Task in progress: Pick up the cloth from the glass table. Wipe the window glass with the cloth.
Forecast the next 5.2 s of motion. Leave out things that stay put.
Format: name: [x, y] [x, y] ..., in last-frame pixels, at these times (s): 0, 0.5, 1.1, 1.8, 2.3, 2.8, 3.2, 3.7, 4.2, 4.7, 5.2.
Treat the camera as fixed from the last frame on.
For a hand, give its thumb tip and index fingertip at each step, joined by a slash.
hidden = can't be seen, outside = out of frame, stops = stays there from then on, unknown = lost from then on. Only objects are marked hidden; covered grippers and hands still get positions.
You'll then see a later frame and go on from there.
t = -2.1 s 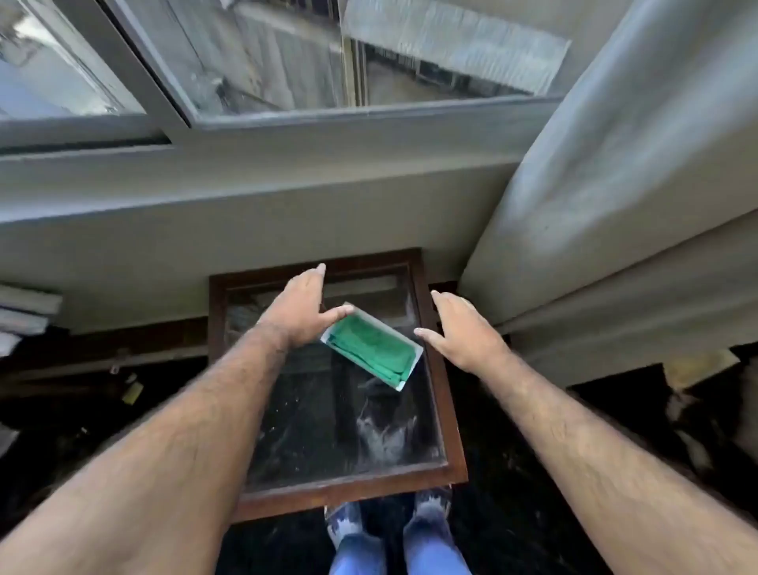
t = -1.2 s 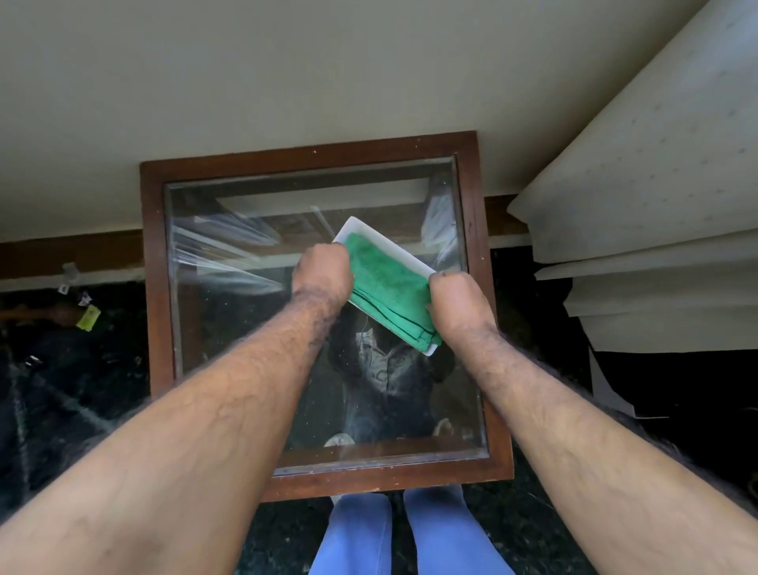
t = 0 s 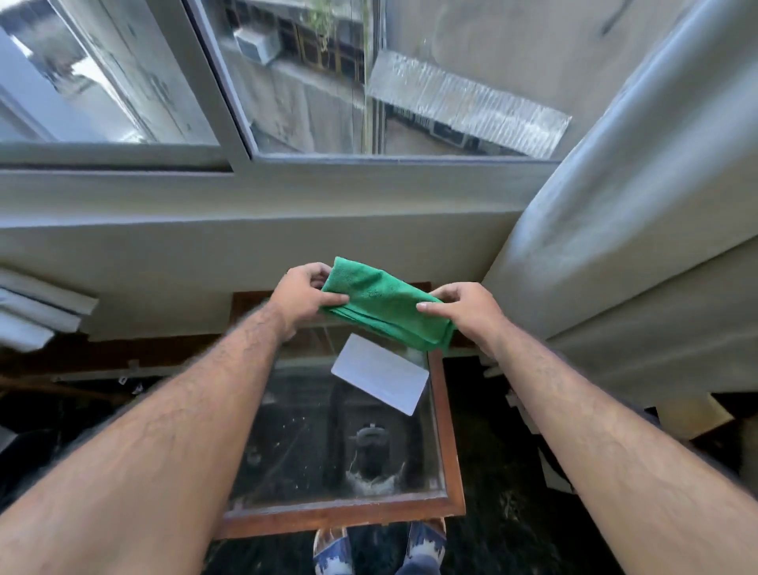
folded green cloth: [386, 305] [368, 18] hidden hidden hidden hidden hidden hidden hidden hidden hidden
left hand: [346, 307]/[342, 286] [271, 21]/outside unknown
right hand: [416, 308]/[421, 305] [458, 68]/[464, 58] unknown

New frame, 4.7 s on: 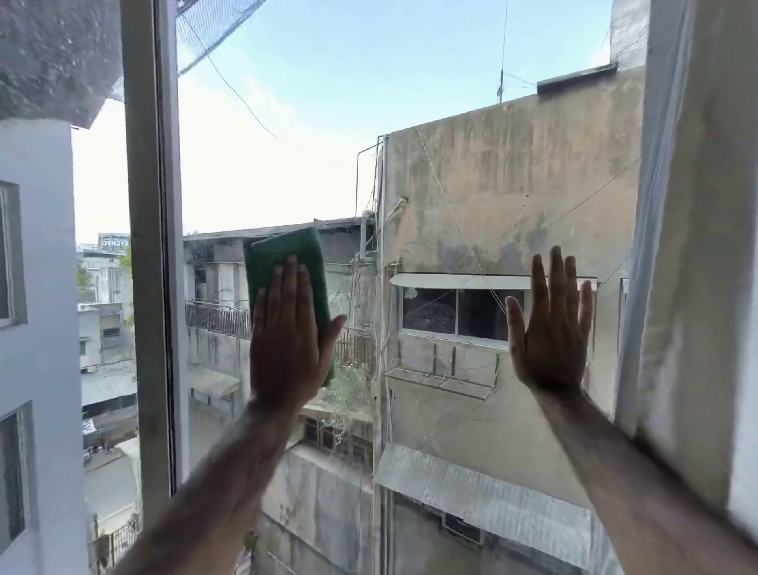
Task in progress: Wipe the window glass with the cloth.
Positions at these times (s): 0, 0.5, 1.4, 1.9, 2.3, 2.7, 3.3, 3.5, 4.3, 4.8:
folded green cloth: [290, 308] [289, 307] [407, 272] [419, 270] [405, 404] [437, 378] [252, 375] [336, 391] [380, 369] [261, 259]
left hand: [343, 315]/[296, 270] [340, 310]/[292, 268] [463, 309]/[436, 248] [475, 296]/[439, 238] [442, 446]/[437, 377] [478, 432]/[464, 356] [303, 365]/[250, 336] [386, 400]/[346, 355] [414, 394]/[406, 345] [301, 244]/[257, 220]

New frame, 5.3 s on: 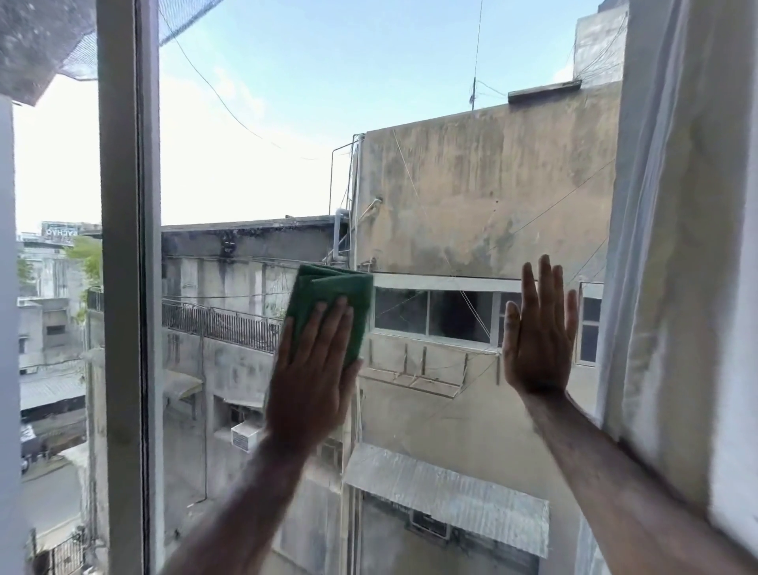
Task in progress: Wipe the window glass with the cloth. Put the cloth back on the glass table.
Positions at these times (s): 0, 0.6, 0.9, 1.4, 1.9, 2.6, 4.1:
folded green cloth: [323, 341] [361, 287] [354, 337] [357, 339] [368, 331] [321, 535] outside
left hand: [354, 354]/[338, 309] [403, 299]/[378, 253] [374, 309]/[372, 288] [343, 276]/[351, 245] [351, 271]/[349, 250] [238, 531]/[224, 516] outside
right hand: [521, 301]/[539, 262] [521, 301]/[539, 262] [520, 300]/[540, 261] [519, 302]/[539, 263] [402, 351]/[429, 304] [390, 534]/[396, 529] outside

